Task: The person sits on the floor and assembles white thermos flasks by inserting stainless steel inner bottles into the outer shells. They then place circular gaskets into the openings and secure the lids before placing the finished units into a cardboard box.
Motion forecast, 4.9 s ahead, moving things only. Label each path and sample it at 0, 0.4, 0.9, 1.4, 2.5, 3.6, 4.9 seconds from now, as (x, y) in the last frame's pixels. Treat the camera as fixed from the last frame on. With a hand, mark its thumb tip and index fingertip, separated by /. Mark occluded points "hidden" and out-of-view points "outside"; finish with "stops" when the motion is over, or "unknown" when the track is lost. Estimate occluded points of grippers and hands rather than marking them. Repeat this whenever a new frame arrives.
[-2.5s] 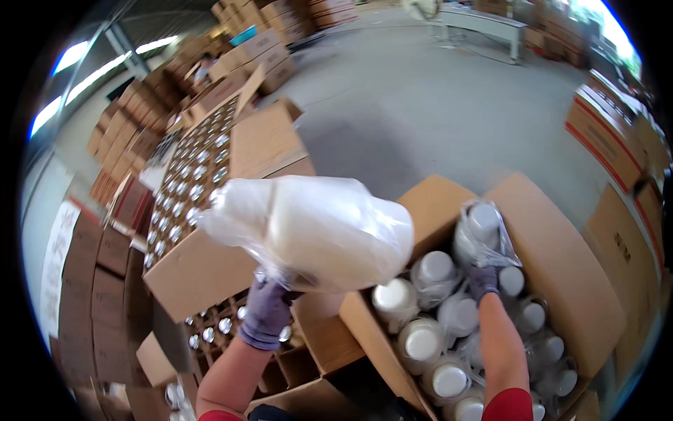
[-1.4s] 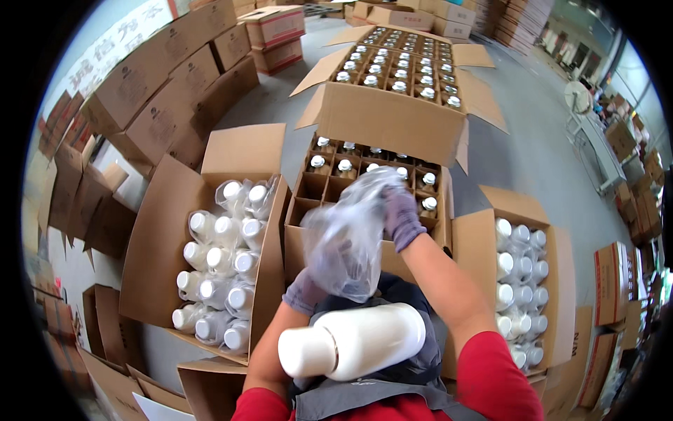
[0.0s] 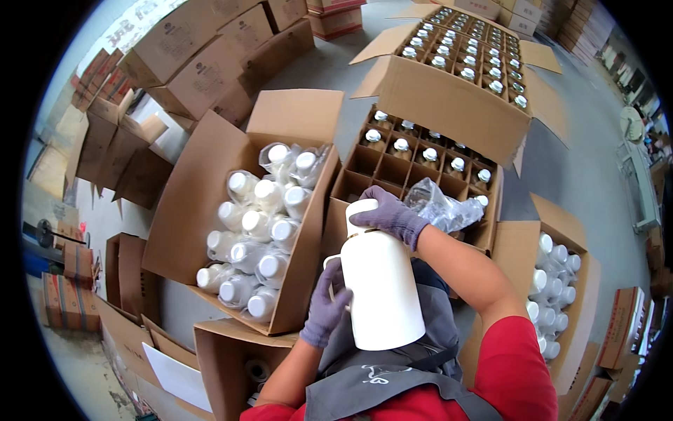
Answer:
white thermos shell with handle: (381, 289) (385, 302) (390, 294) (424, 292) (435, 371) (432, 373) (423, 360)
white thermos cup lid: (363, 216) (451, 185) (439, 207) (434, 204) stops
shiny silver inner bottle: (481, 202) (481, 202) (481, 202) (474, 205) (520, 280) hidden hidden
left hand: (337, 282)/(338, 262) (350, 307)/(353, 289) (355, 328)/(356, 315) (402, 290)/(399, 275) (483, 280)/(494, 247) (409, 365)/(425, 336) (388, 379)/(422, 361)
right hand: (350, 226)/(356, 205) (447, 194)/(460, 172) (432, 221)/(442, 199) (471, 208)/(477, 194) (546, 286)/(558, 240) (464, 374)/(467, 343) (430, 388)/(427, 362)

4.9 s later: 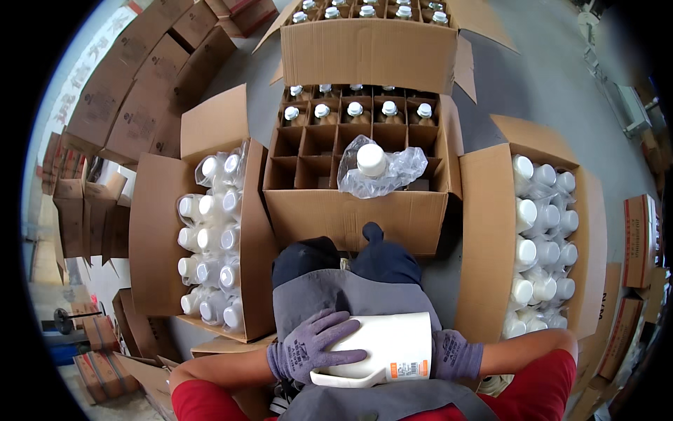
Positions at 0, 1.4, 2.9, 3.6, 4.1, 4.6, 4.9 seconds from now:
white thermos shell with handle: (376, 348) (358, 327) (352, 354) (347, 353) stops
white threaded base cap with black center: hidden hidden hidden (478, 418) (451, 413) (480, 370) (476, 355)
left hand: (338, 374)/(368, 351) (316, 341)/(323, 308) (356, 398)/(355, 368) (466, 413)/(482, 393) (441, 408)/(470, 371) (445, 384)/(482, 358) (436, 372)/(470, 345)
right hand: (409, 372)/(399, 342) (408, 231)/(384, 215) (460, 360)/(465, 360) outside outside/(543, 401) outside/(539, 307) (448, 417)/(519, 283)

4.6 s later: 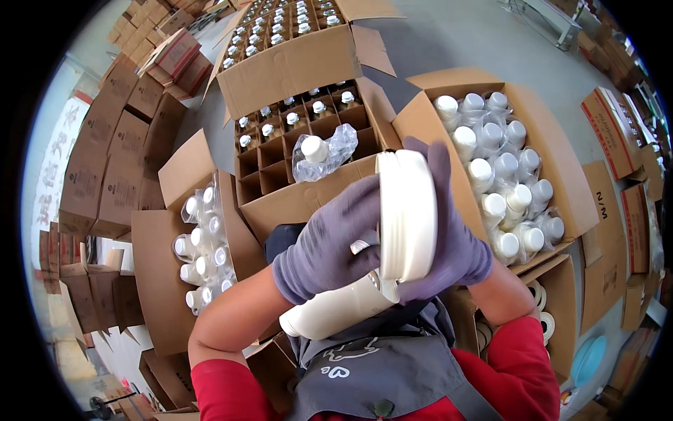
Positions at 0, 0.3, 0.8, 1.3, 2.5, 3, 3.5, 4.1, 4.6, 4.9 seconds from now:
white thermos shell with handle: (339, 307) (339, 307) (343, 295) (365, 287) (363, 295) (361, 283) (359, 282) (358, 288) (360, 280) (356, 290)
white threaded base cap with black center: (406, 216) (401, 209) (380, 258) (390, 259) (391, 277) (383, 248) (370, 255) (366, 266) (362, 252) (342, 263)
left hand: (387, 249)/(406, 208) (383, 249)/(393, 205) (317, 289)/(312, 275) (325, 296)/(321, 280) (315, 307)/(317, 288) (344, 325)/(333, 308) (337, 338)/(330, 321) (327, 334)/(319, 325) (322, 326)/(315, 318) (320, 326)/(315, 321)
right hand: (407, 289)/(421, 139) (406, 281)/(404, 139) (390, 292)/(373, 214) (410, 308)/(370, 218) (409, 320)/(363, 252) (363, 273)/(363, 223) (358, 259)/(340, 239) (341, 266)/(336, 237) (362, 267)/(339, 226) (342, 288)/(319, 249)

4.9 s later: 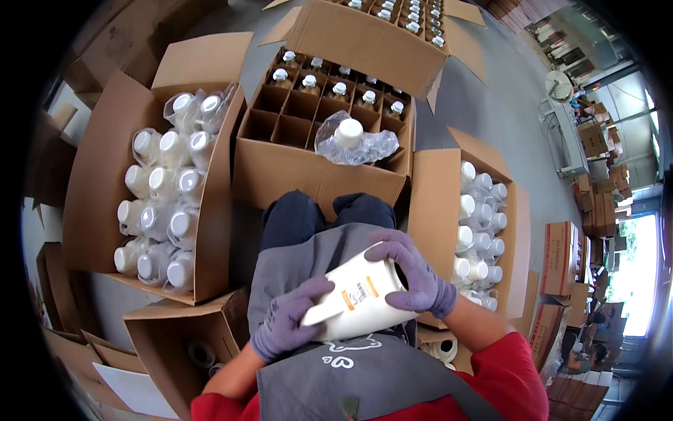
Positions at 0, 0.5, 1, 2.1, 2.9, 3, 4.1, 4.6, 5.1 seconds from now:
white thermos shell with handle: (355, 295) (347, 282) (275, 181) (254, 179) (265, 205) (270, 219) (335, 232) stops
white thermos cup lid: (348, 133) (348, 133) (348, 132) (346, 215) (347, 249) (330, 276) hidden hidden (346, 310)
clear plastic bag: (355, 143) (355, 143) (355, 143) (355, 143) (355, 143) (355, 143) (342, 145) (377, 149) (350, 163)
white threaded base cap with black center: (399, 277) (393, 260) (251, 111) (199, 140) (210, 160) (237, 160) (339, 167) stops
left hand: (321, 323)/(314, 315) (301, 311)/(307, 286) (252, 224)/(252, 199) (264, 234)/(267, 232) (267, 264)/(266, 248) (266, 271)/(263, 246) (311, 166)/(284, 129) (298, 176)/(299, 174) (276, 244)/(276, 237)
right hand: (388, 300)/(374, 251) (397, 270)/(390, 248) (353, 142)/(343, 120) (343, 254)/(365, 214) (340, 263)/(349, 233) (351, 228)/(350, 217) (357, 166)/(375, 141) (389, 191)/(386, 188) (381, 244)/(377, 238)

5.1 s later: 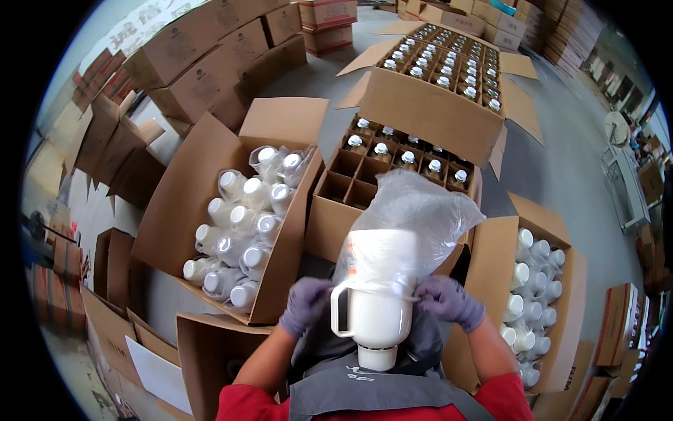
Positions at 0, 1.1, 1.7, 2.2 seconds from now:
white thermos shell with handle: (380, 289) (290, 164) (255, 162) (248, 166)
white thermos cup lid: (376, 357) (247, 139) (243, 143) (243, 155)
clear plastic bag: (405, 232) (280, 149) (256, 153) (250, 162)
left hand: (330, 291)/(331, 285) (294, 277)/(277, 264) (295, 287)/(289, 275) (297, 273)/(295, 265)
right hand: (421, 306)/(418, 300) (297, 140)/(299, 131) (261, 150)/(267, 148) (313, 180)/(319, 159)

